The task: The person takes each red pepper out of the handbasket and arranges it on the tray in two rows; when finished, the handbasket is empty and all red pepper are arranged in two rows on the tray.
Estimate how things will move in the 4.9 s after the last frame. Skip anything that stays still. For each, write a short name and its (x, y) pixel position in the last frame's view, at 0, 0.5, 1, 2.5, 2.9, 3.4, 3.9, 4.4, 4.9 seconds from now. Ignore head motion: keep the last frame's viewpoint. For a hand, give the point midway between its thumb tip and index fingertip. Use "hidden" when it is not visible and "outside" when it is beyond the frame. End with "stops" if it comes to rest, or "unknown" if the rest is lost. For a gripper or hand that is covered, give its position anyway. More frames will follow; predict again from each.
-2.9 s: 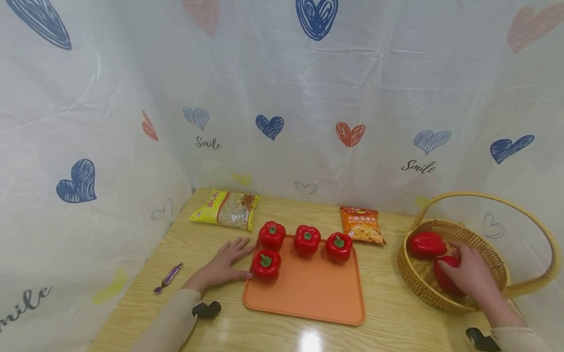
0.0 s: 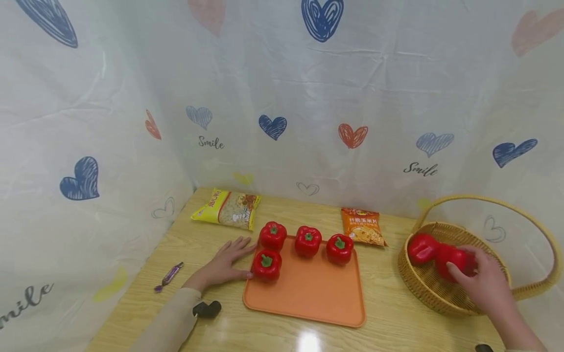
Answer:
red bell pepper: (454, 263) (450, 259) (436, 256) (396, 259) (382, 260) (365, 264) (345, 267) (324, 268) (308, 270)
right hand: (454, 258) (448, 258) (437, 259) (400, 263) (385, 266) (368, 270) (348, 275) (326, 278) (309, 280)

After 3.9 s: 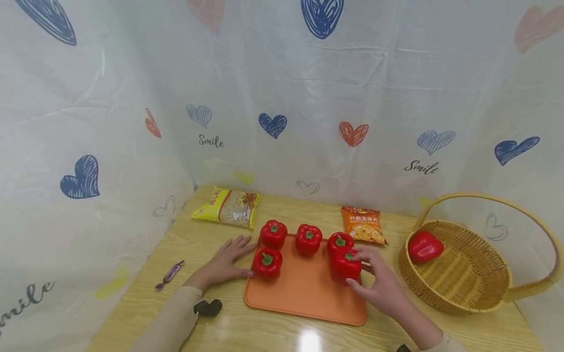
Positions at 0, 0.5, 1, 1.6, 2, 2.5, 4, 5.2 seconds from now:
red bell pepper: (345, 265) (324, 266) (309, 269) (301, 268) stops
right hand: (349, 273) (326, 276) (309, 279) (303, 277) (303, 278) (302, 278) (322, 272) (375, 264)

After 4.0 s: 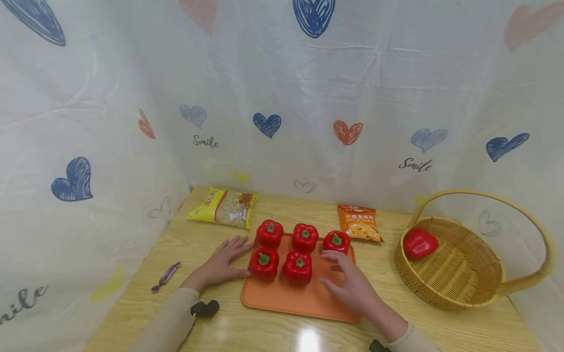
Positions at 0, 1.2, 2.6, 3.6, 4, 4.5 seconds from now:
right hand: (319, 270) (371, 262) (425, 239) (421, 238) (423, 240) (423, 243)

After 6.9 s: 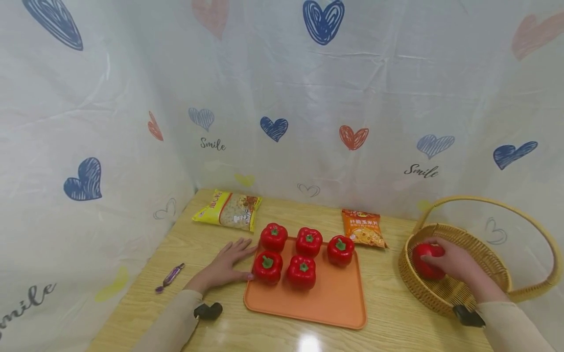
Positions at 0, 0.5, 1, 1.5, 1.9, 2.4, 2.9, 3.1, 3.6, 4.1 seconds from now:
red bell pepper: (430, 260) (433, 260) (432, 258) (431, 254) (424, 253) (408, 257) (389, 266) (381, 268) (363, 273) hidden
right hand: (425, 252) (429, 253) (428, 255) (428, 255) (425, 256) (409, 262) (389, 274) (382, 277) (365, 284) unknown

